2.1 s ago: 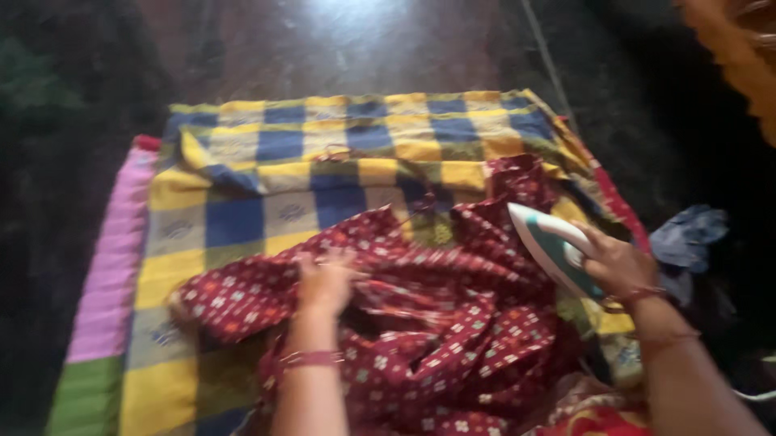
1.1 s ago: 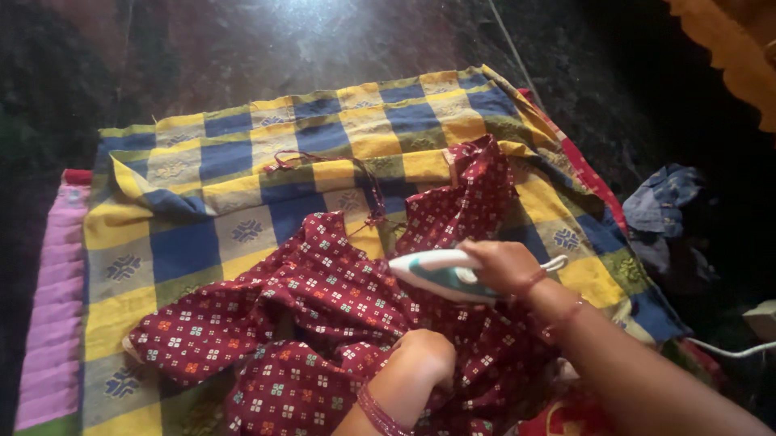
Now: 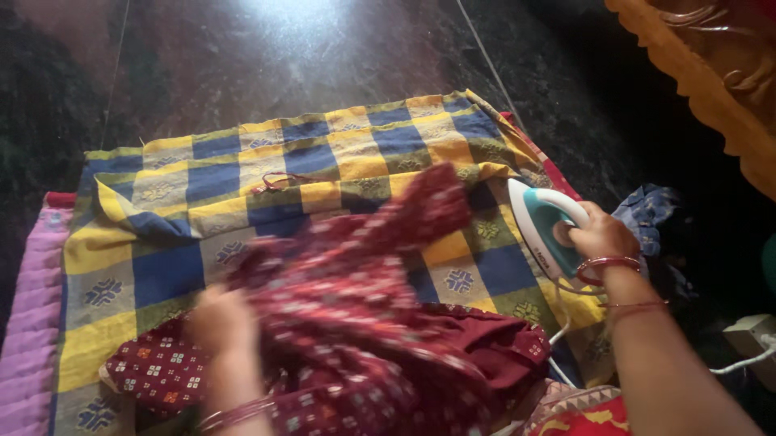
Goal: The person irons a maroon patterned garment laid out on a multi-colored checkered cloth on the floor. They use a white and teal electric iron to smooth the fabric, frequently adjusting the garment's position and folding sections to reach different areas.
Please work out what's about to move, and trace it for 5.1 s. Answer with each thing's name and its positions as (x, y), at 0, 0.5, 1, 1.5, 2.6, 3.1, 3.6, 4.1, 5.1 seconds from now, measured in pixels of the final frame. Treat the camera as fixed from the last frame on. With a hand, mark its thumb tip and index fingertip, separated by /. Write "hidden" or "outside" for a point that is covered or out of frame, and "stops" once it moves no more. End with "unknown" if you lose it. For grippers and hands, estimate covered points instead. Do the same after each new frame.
white and teal electric iron: (549, 230) (547, 222) (547, 220) (453, 262) (422, 290) (390, 247) (376, 305) (380, 273) (548, 243)
maroon patterned garment: (333, 321) (301, 314) (308, 316) (319, 326) (330, 350) (328, 348) (331, 346) (329, 340) (315, 350)
left hand: (234, 295)/(232, 302) (402, 266)/(409, 250) (467, 268)/(466, 247) (370, 373)/(368, 343) (337, 343)/(341, 341) (339, 365)/(330, 360) (327, 359)/(328, 346) (328, 363)/(331, 356) (300, 352)/(314, 352)
right hand: (566, 228)/(576, 205) (563, 223)/(577, 198) (564, 224)/(575, 198) (474, 257)/(474, 241) (442, 280)/(443, 270) (409, 235)/(408, 226) (401, 289)/(398, 281) (404, 257)/(394, 242) (504, 268)/(505, 234)

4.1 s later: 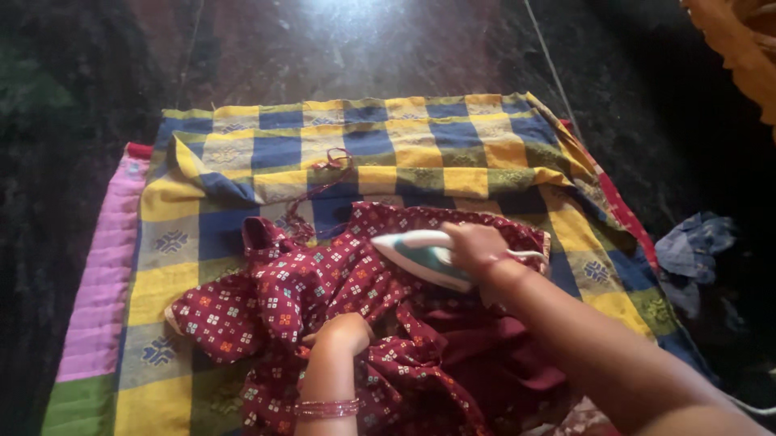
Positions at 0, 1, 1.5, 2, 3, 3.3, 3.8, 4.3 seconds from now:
white and teal electric iron: (427, 257) (601, 253) (600, 258) (533, 259) (497, 248) (474, 253) (412, 226) (527, 250)
left hand: (364, 336)/(365, 330) (343, 319)/(355, 322) (363, 301)/(366, 300) (404, 325)/(404, 295) (401, 326)/(400, 286) stops
right hand: (454, 244)/(445, 228) (550, 272)/(556, 238) (603, 256)/(624, 231) (544, 253)/(551, 246) (518, 241)/(517, 233) (495, 246)/(490, 231) (431, 217)/(432, 215) (547, 239)/(547, 228)

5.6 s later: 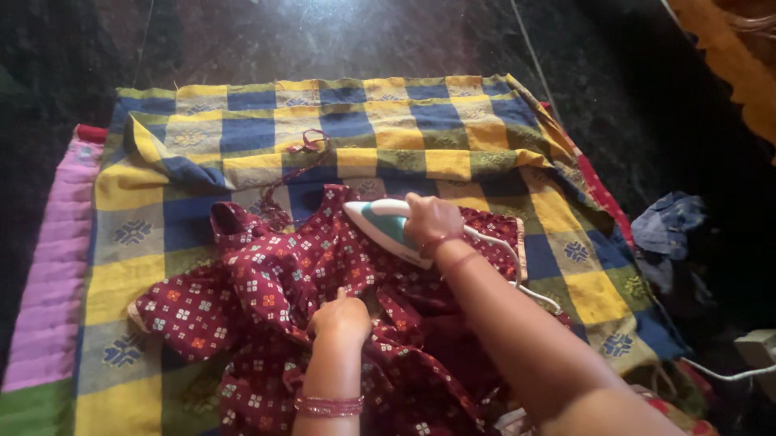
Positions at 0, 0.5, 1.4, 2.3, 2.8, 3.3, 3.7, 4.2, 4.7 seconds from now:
white and teal electric iron: (390, 228) (397, 278) (517, 230) (362, 224) (439, 248) (514, 242) (562, 230) (577, 228) (577, 228)
left hand: (360, 318)/(352, 311) (353, 315)/(347, 305) (357, 319)/(342, 298) (345, 315)/(341, 302) (349, 314)/(345, 307) (358, 319)/(347, 306) (321, 300)/(322, 290) (267, 247)/(266, 235) (317, 235)/(242, 191)
right hand: (412, 214)/(412, 211) (433, 261)/(428, 251) (536, 218)/(536, 202) (366, 195)/(357, 188) (460, 226)/(448, 211) (528, 222)/(520, 205) (569, 216)/(569, 199) (479, 263)/(469, 246) (523, 241)/(512, 224)

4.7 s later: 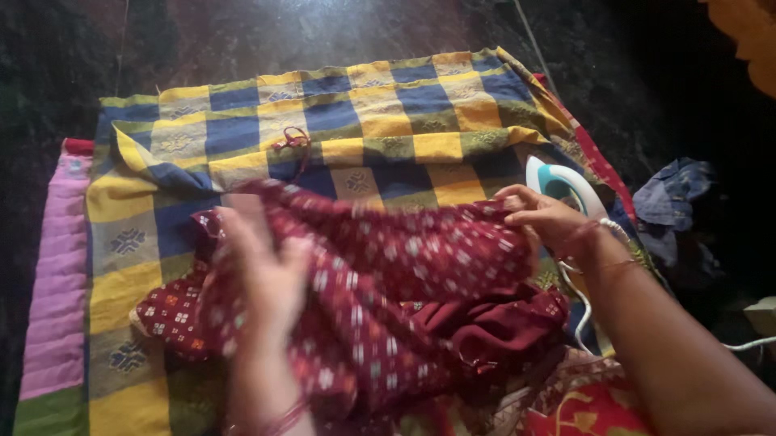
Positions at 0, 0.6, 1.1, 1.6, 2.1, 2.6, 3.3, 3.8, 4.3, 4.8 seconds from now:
white and teal electric iron: (564, 196) (556, 210) (557, 204) (416, 252) (371, 280) (436, 206) (494, 221) (481, 253) (380, 233) (333, 285)
maroon patterned garment: (352, 297) (340, 303) (342, 303) (333, 302) (337, 304) (336, 301) (335, 300) (335, 300) (328, 301) (328, 302)
left hand: (298, 232)/(217, 195) (376, 318)/(371, 318) (366, 289)/(400, 256) (309, 303)/(312, 314) (318, 296)/(328, 299) (336, 300)/(343, 306) (393, 301)/(397, 271) (364, 271)/(341, 242) (265, 246)/(260, 233) (259, 246)/(255, 226)
right hand: (513, 220)/(501, 203) (556, 189)/(555, 169) (569, 200)/(577, 169) (417, 247)/(434, 235) (364, 296)/(383, 276) (433, 192)/(456, 183) (490, 210)/(514, 196) (491, 238)/(506, 236) (374, 216)/(401, 215) (321, 292)/(355, 280)

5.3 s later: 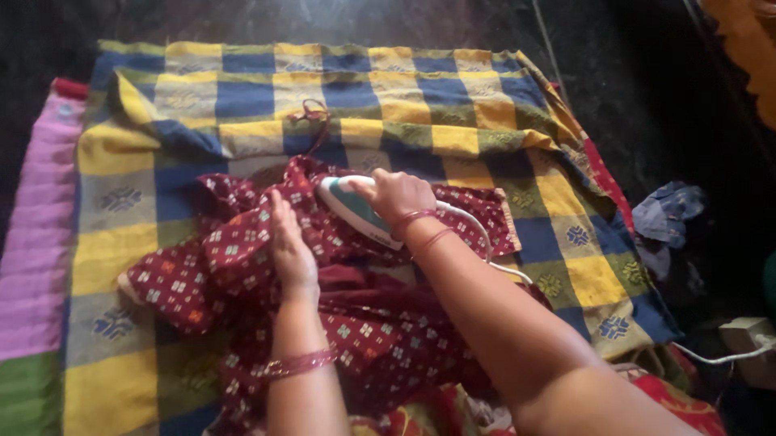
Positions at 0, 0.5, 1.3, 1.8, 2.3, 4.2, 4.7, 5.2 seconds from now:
white and teal electric iron: (364, 210) (399, 230) (609, 247) (652, 208) (660, 212) (615, 223) (470, 232) (353, 217)
maroon patterned garment: (337, 281) (339, 282) (352, 292) (407, 274) (398, 284) (418, 282) (410, 292) (427, 295)
left hand: (277, 216)/(272, 190) (284, 216)/(281, 193) (412, 288)/(401, 269) (521, 203)/(496, 166) (406, 216)/(382, 191) (299, 190)/(262, 157) (456, 360)/(469, 325) (371, 308)/(372, 299)
right hand: (349, 180)/(378, 186) (399, 218)/(399, 210) (638, 215)/(644, 235) (700, 182)/(686, 212) (711, 185)/(698, 212) (636, 192)/(639, 201) (484, 229)/(488, 212) (347, 202)/(368, 191)

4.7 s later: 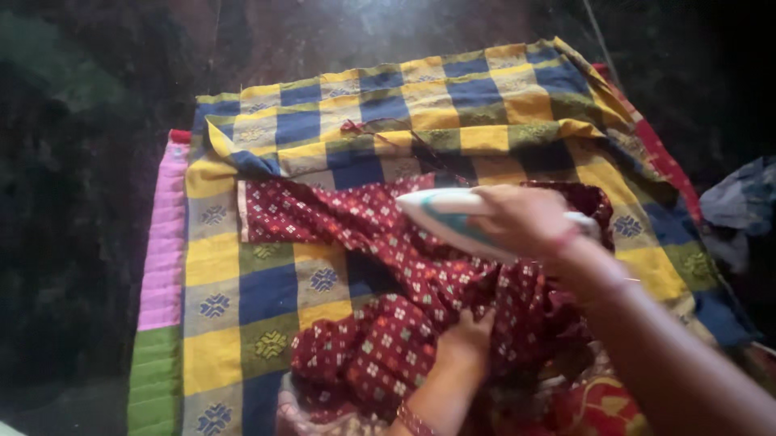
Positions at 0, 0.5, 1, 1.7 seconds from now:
white and teal electric iron: (461, 222) (370, 218) (379, 212) (317, 242)
maroon patterned garment: (430, 281) (444, 283) (448, 284) (436, 285)
left hand: (474, 342)/(489, 310) (394, 296)/(397, 288) (279, 245)/(267, 251) (249, 255)/(238, 235)
right hand: (471, 218)/(480, 202) (363, 206)/(382, 195) (374, 200)/(399, 191) (305, 235)/(324, 210)

